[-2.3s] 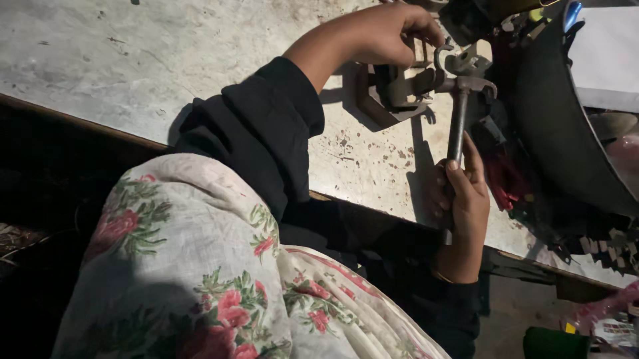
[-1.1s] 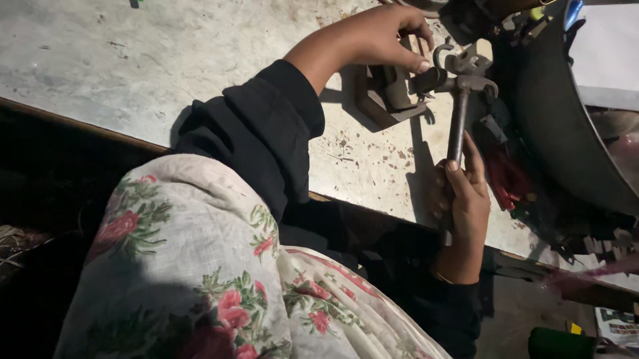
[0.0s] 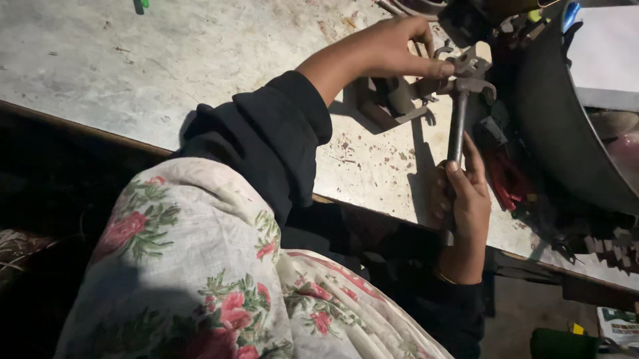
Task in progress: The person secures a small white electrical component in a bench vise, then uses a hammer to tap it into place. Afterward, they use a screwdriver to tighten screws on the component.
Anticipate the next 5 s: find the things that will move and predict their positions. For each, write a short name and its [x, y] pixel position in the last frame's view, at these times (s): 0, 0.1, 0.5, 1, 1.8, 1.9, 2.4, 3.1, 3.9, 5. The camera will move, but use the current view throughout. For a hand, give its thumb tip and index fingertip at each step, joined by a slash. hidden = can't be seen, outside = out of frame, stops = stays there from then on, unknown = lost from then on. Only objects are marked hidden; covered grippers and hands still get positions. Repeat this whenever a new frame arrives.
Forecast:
metal claw hammer: [456, 146] [455, 146] [454, 146] [454, 145] [454, 146] [455, 146] [454, 146] [451, 160] [471, 156] [460, 158]
blocky off-white electrical component: [404, 87] [404, 87] [401, 88] [401, 88] [401, 88] [401, 88] [401, 88] [399, 79] [396, 81] [395, 77]
left hand: [448, 77]/[427, 53] [447, 77]/[429, 51] [451, 71]/[434, 52] [447, 70]/[436, 61] [446, 69]/[437, 56] [445, 70]/[436, 58] [444, 71]/[433, 64] [429, 27]/[417, 60] [428, 42]/[422, 48] [395, 59]/[416, 32]
right hand: [450, 165]/[460, 134] [450, 164]/[460, 133] [448, 165]/[460, 133] [446, 164]/[458, 133] [447, 166]/[460, 134] [447, 165]/[459, 134] [445, 166]/[459, 133] [425, 182]/[463, 148] [472, 183]/[466, 151] [464, 176]/[455, 145]

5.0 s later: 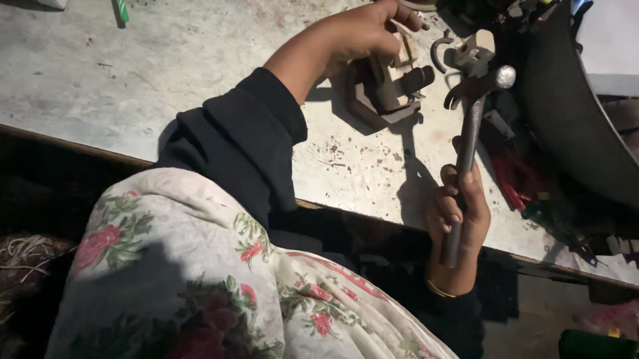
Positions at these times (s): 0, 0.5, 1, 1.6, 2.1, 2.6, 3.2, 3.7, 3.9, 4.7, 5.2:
metal claw hammer: [467, 155] [466, 153] [468, 153] [468, 152] [467, 152] [465, 152] [466, 152] [466, 151] [466, 150] [466, 152] [487, 156]
left hand: [395, 54]/[417, 24] [391, 57]/[418, 29] [390, 66]/[424, 43] [382, 42]/[413, 23] outside [397, 52]/[411, 14] outside/[349, 35] outside/[345, 26] [383, 14]/[360, 41] outside/[366, 4] [437, 44]/[432, 12]
right hand: [471, 174]/[461, 140] [472, 172]/[462, 139] [474, 174]/[463, 140] [473, 173]/[464, 140] [473, 170]/[463, 138] [472, 170]/[461, 138] [472, 169]/[462, 139] [472, 169]/[461, 139] [472, 169]/[462, 139] [476, 170]/[464, 141] [492, 172]/[481, 137]

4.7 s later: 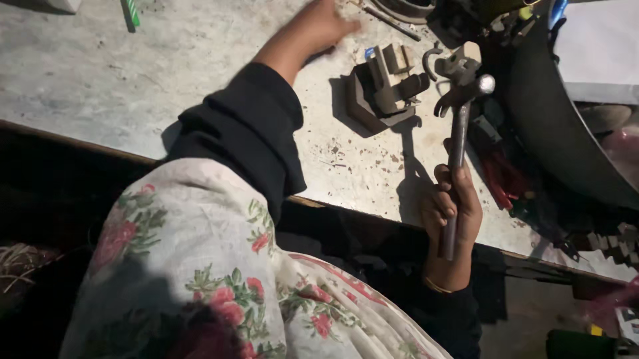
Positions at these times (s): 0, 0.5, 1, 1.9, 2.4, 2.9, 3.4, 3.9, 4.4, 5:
metal claw hammer: [456, 156] [476, 160] [456, 162] stops
left hand: [376, 7]/[359, 16] [427, 54]/[422, 25] [422, 71]/[420, 49] [419, 73]/[415, 63] [420, 74]/[416, 61] [422, 72]/[416, 61] [406, 76]/[404, 49] [387, 90]/[390, 49] [396, 90]/[414, 40] [391, 102]/[420, 56]
right hand: [466, 172]/[453, 146] [481, 174]/[470, 141] [469, 167]/[448, 144] [462, 171]/[451, 146] stops

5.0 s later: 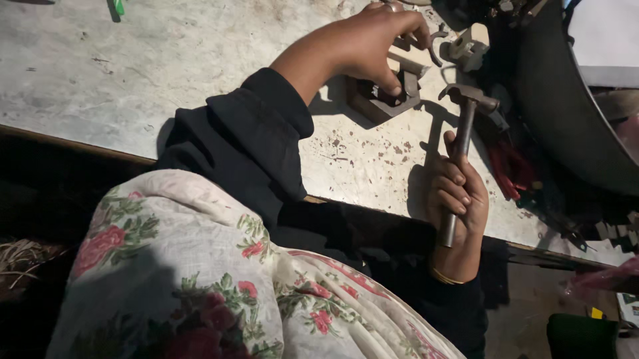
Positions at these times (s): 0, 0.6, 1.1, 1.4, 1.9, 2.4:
metal claw hammer: [460, 153] [459, 152] [446, 146] [508, 137] [455, 133] [459, 136]
blocky off-white electrical component: [401, 62] [389, 73] [390, 73] [390, 73] [398, 72] [325, 6]
left hand: [393, 90]/[423, 41] [431, 61]/[424, 33] [426, 49]/[427, 42] [414, 46]/[430, 41] [421, 32]/[421, 43] [438, 47]/[427, 41]
right hand: [465, 157]/[451, 134] [464, 157]/[449, 133] [442, 157]/[430, 135] [489, 163]/[514, 126] [443, 147]/[471, 113] [452, 157]/[466, 125]

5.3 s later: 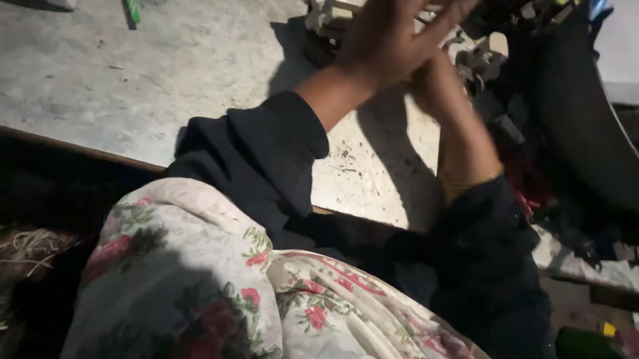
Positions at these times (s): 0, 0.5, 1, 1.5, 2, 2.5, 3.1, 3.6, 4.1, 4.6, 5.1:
dark hexagonal vise base: [324, 45] [324, 45] [324, 45] [324, 45] [324, 45] [324, 45] [324, 45] [324, 45] [324, 45] [324, 45] [296, 8]
blocky off-white electrical component: [332, 15] [332, 15] [332, 15] [332, 15] [332, 15] [332, 15] [332, 15] [332, 15] [332, 15] [332, 15] outside
small dark block: hidden hidden hidden [460, 64] [437, 77] [434, 71] [418, 71] [407, 69] [422, 69] [413, 68] [377, 32]
left hand: [464, 17]/outside [455, 59]/[462, 43] [457, 73]/[458, 24] [417, 68]/[438, 48] [418, 87]/[417, 70] [417, 73]/[417, 61] [413, 93]/[433, 52] [401, 86]/[425, 57] [418, 90]/[422, 60] [405, 88]/[421, 56] [375, 46]/[379, 14]
right hand: [406, 39]/[390, 37] [491, 63]/[512, 47] [465, 66]/[500, 29] [466, 66]/[471, 51] [437, 74]/[444, 64] [426, 83]/[430, 71] [429, 74]/[429, 67] [428, 77]/[430, 67] [443, 70]/[441, 67] [439, 73]/[444, 70] [414, 83]/[421, 73]

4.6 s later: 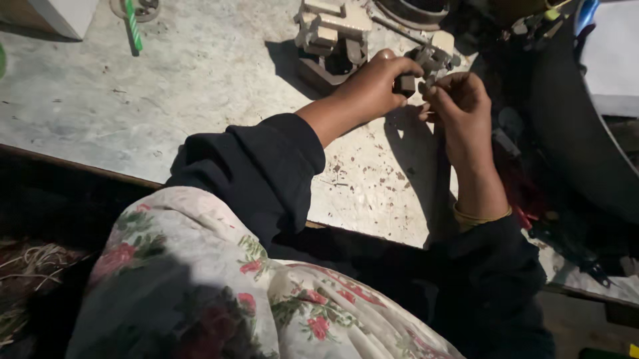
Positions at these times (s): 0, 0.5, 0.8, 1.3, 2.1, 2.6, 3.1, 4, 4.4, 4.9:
dark hexagonal vise base: [330, 65] [292, 31] [296, 37] stops
blocky off-white electrical component: [330, 23] [285, 11] hidden hidden hidden hidden hidden hidden hidden [290, 7]
small dark block: [405, 85] [371, 51] [377, 64] [376, 69] [376, 79] stops
small white switch: hidden hidden hidden hidden [441, 84] [403, 47] [394, 45] [402, 45] [397, 52] [386, 36]
red-handled pliers: [517, 197] [517, 197] [517, 197] [517, 197] [517, 197] [514, 188] [490, 185] [490, 185] [490, 185] hidden
thin screwdriver: hidden hidden hidden hidden hidden hidden hidden hidden [551, 183] [424, 100]
left hand: [403, 103]/[418, 72] [373, 63]/[376, 33] [382, 72]/[382, 50] [418, 91]/[424, 79] [441, 101]/[454, 64] [411, 30]/[413, 32] [400, 24]/[400, 36] [402, 7]/[430, 37] [400, 26]/[414, 34] [389, 5]/[397, 7]
right hand: [436, 88]/[440, 85] [412, 98]/[418, 88] [412, 101]/[417, 90] [443, 95]/[441, 92] [455, 89]/[461, 73] [528, 170]/[535, 161] [554, 193]/[552, 183] [555, 209]/[572, 201] [544, 200]/[566, 199] [420, 93]/[422, 88]

